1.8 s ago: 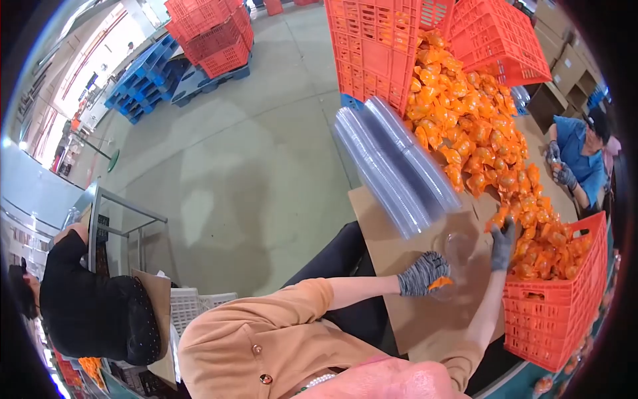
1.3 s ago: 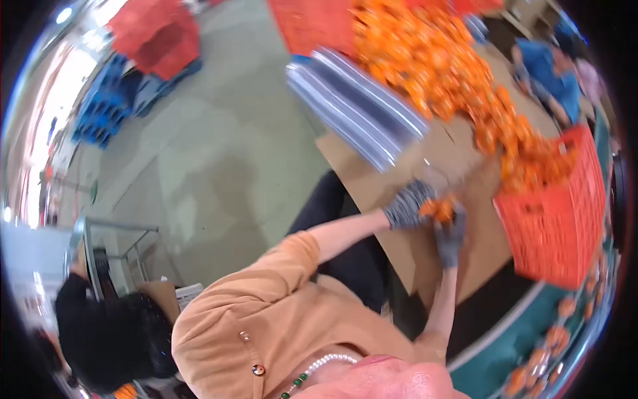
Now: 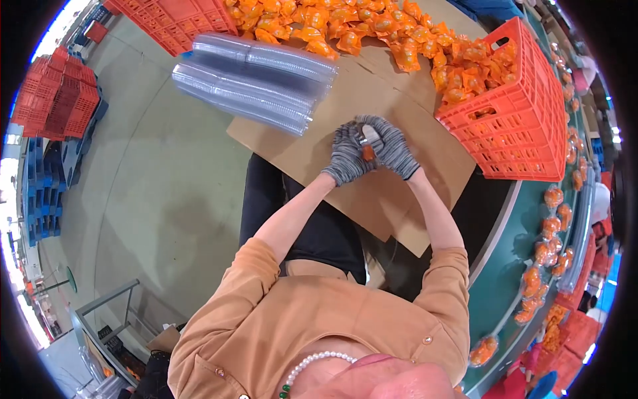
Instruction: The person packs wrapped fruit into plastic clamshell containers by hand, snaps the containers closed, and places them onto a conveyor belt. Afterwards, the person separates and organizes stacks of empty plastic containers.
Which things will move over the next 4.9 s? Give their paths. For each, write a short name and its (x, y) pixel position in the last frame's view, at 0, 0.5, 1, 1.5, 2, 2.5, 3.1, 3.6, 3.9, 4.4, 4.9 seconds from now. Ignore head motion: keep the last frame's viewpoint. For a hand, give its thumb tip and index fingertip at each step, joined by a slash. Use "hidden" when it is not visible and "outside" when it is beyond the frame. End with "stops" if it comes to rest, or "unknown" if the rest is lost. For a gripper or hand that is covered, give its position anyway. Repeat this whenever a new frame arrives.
clear plastic clamshell container: (367, 145) (354, 155) (358, 152) (400, 173) hidden hidden hidden hidden hidden hidden hidden
clear plastic clamshell container: hidden hidden hidden hidden hidden hidden (349, 138) (359, 145) stops
orange wrapped fruit: (367, 153) (377, 163) (386, 174) (395, 184) hidden hidden hidden hidden hidden hidden hidden
orange wrapped fruit: hidden (352, 148) (356, 145) (403, 165) hidden hidden hidden hidden hidden hidden hidden
orange wrapped fruit: hidden hidden hidden hidden hidden (410, 55) (410, 55) (399, 56) (391, 63) (352, 90) (348, 132)
orange wrapped fruit: hidden hidden hidden hidden hidden hidden hidden (353, 42) (353, 42) (348, 39) (416, 121)
left hand: (378, 160)/(369, 130) (355, 168)/(356, 164) (358, 158)/(363, 161) (385, 166)/(386, 170) (367, 168)/(370, 157) (309, 110)/(311, 94) (347, 147)/(352, 123) (372, 146)/(377, 118) (379, 101)/(385, 67) (340, 101)/(355, 103) (324, 121)/(343, 119)
right hand: (367, 131)/(361, 119) (359, 144)/(351, 131) (355, 153)/(350, 134) (408, 170)/(415, 154) (501, 209)/(500, 196) (304, 140)/(306, 126) (361, 171)/(363, 150) (399, 65)/(406, 66) (397, 79)/(396, 79) (354, 51)/(346, 34) (430, 117)/(415, 108)

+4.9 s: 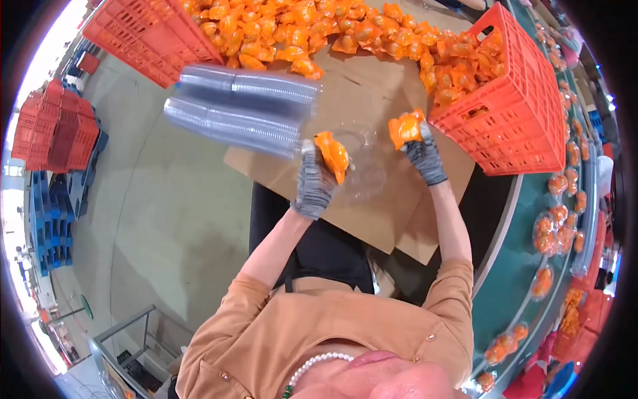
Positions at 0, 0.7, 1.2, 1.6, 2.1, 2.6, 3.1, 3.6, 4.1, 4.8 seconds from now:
clear plastic clamshell container: (357, 164) (357, 164) (357, 164) (357, 164) (371, 161) (373, 160) (379, 156) (376, 153) (364, 157) (353, 169)
orange wrapped fruit: (332, 157) (317, 178) (347, 190) (342, 190) (360, 186) (366, 178) (371, 172) (360, 167) hidden hidden
orange wrapped fruit: (407, 129) (356, 185) (362, 192) (362, 191) (373, 186) (377, 181) (379, 179) (373, 166) (361, 166) (344, 165)
left hand: (311, 145)/(331, 139) (312, 156)/(304, 150) (351, 176)/(347, 168) (351, 179)/(341, 160) (359, 178)/(363, 160) (359, 176)/(362, 150) (382, 175)/(367, 141) (376, 180)/(359, 144) (375, 179)/(361, 142) (357, 182)/(362, 181)
right hand: (420, 122)/(404, 115) (350, 188)/(358, 171) (353, 194)/(363, 178) (355, 195)/(363, 176) (377, 178)/(370, 170) (371, 189)/(387, 164) (367, 185)/(384, 160) (398, 176)/(402, 159) (365, 136)/(360, 128) (349, 162)/(338, 148)

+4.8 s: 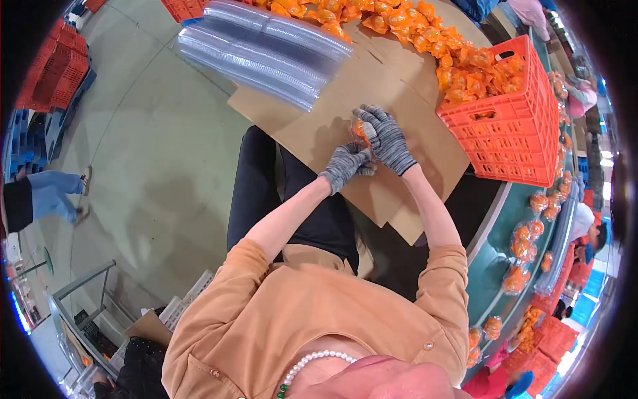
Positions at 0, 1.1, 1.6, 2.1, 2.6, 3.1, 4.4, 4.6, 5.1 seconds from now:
clear plastic clamshell container: (363, 138) (491, 191) (505, 257) stops
clear plastic clamshell container: hidden hidden hidden hidden (328, 106) (375, 123) (384, 138) stops
orange wrapped fruit: (360, 130) (502, 185) hidden hidden hidden hidden hidden hidden hidden
orange wrapped fruit: hidden hidden hidden hidden hidden hidden (417, 89) (395, 102) (373, 112)
left hand: (367, 149)/(371, 150) (396, 158)/(401, 159) (346, 127)/(348, 108) (325, 106)/(321, 75) (324, 102)/(323, 75) (360, 132)/(368, 105) (392, 90)/(406, 97) (387, 86)/(398, 86) (370, 108)/(373, 101)
right hand: (366, 128)/(358, 112) (501, 211)/(499, 188) (508, 213)/(507, 208) (468, 169)/(470, 161) (327, 120)/(329, 109) (369, 158)/(370, 142) (415, 102)/(422, 84) (411, 111)/(409, 86) (381, 41)/(385, 24)

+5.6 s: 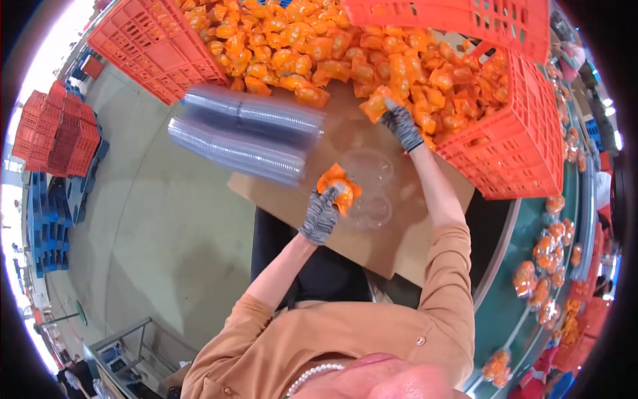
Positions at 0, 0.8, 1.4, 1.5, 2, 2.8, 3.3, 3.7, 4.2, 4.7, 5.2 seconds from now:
clear plastic clamshell container: (368, 188) (368, 188) (375, 190) (375, 191) (386, 191) (355, 200) (359, 206) (356, 206) (359, 197) (510, 225) (537, 300)
orange wrapped fruit: (339, 189) (366, 222) (370, 204) (372, 207) (374, 202) hidden hidden hidden hidden hidden hidden
orange wrapped fruit: (377, 105) (382, 219) (381, 210) (381, 210) (381, 209) (355, 201) (352, 202) (351, 201) (362, 197) (511, 228) hidden
left hand: (338, 188)/(339, 174) (371, 216)/(369, 208) (376, 211)/(363, 189) (382, 221)/(367, 192) (379, 213)/(372, 189) (348, 208)/(338, 190) (368, 215)/(371, 216) (364, 213)/(367, 213) (349, 200)/(354, 203) (364, 207)/(366, 214) (361, 212)/(365, 217)
right hand: (385, 103)/(382, 101) (374, 222)/(390, 208) (373, 217)/(387, 202) (374, 218)/(387, 204) (420, 160)/(397, 159) (358, 200)/(350, 186) (358, 203)/(349, 189) (358, 209)/(349, 189) (357, 214)/(365, 188) (500, 234)/(522, 222) (537, 287)/(542, 289)

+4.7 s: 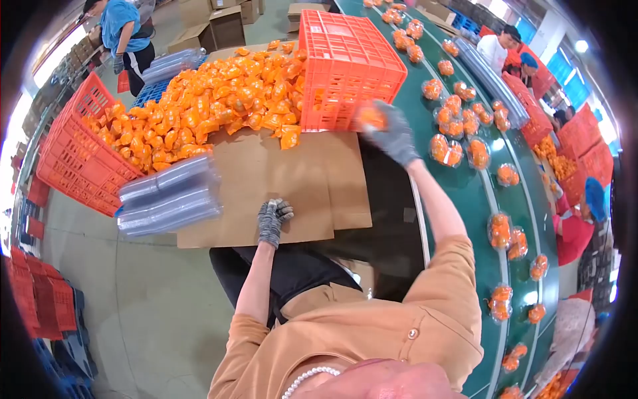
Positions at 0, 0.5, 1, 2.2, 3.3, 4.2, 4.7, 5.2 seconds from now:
clear plastic clamshell container: (371, 119) (480, 155) hidden hidden hidden hidden hidden hidden
orange wrapped fruit: (289, 137) (289, 137) (289, 137) (290, 136) (265, 191) (262, 201) (267, 202) (274, 202)
orange wrapped fruit: hidden hidden hidden hidden hidden hidden (265, 119) (271, 167)
left hand: (273, 199)/(279, 203) (273, 203)/(279, 205) (209, 194)/(201, 181) (262, 203)/(256, 187) (266, 193)/(241, 173) (256, 191)/(249, 186) (262, 192)/(259, 187) (269, 192)/(264, 185)
right hand: (366, 129)/(375, 108) (470, 148)/(477, 145) (252, 202)/(238, 190) (285, 144)/(291, 127) (249, 176)/(257, 173) (262, 176)/(257, 175) (263, 129)/(265, 116) (276, 169)/(273, 161)

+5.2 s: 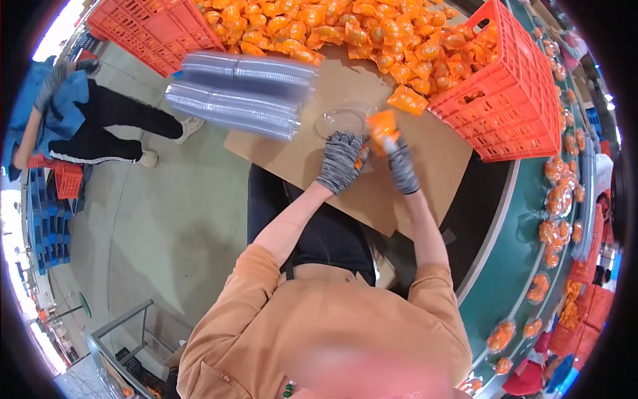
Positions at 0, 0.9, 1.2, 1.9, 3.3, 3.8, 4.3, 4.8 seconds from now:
clear plastic clamshell container: (348, 133) (348, 133) (367, 144) (350, 151) (340, 168) stops
orange wrapped fruit: (383, 130) (374, 155) (372, 155) (356, 152) (345, 152) stops
left hand: (364, 153)/(363, 143) (378, 162)/(356, 137) (373, 163)/(363, 139) (367, 165)/(349, 127) (364, 174)/(361, 166) (356, 170)/(360, 166) (345, 166)/(357, 165) (346, 164)/(356, 165)
right hand: (388, 136)/(388, 123) (375, 172)/(383, 148) (403, 140)/(401, 132) (358, 143)/(353, 131) (352, 148)/(343, 134) (354, 148)/(345, 134) (351, 144)/(344, 133) (352, 143)/(345, 130)

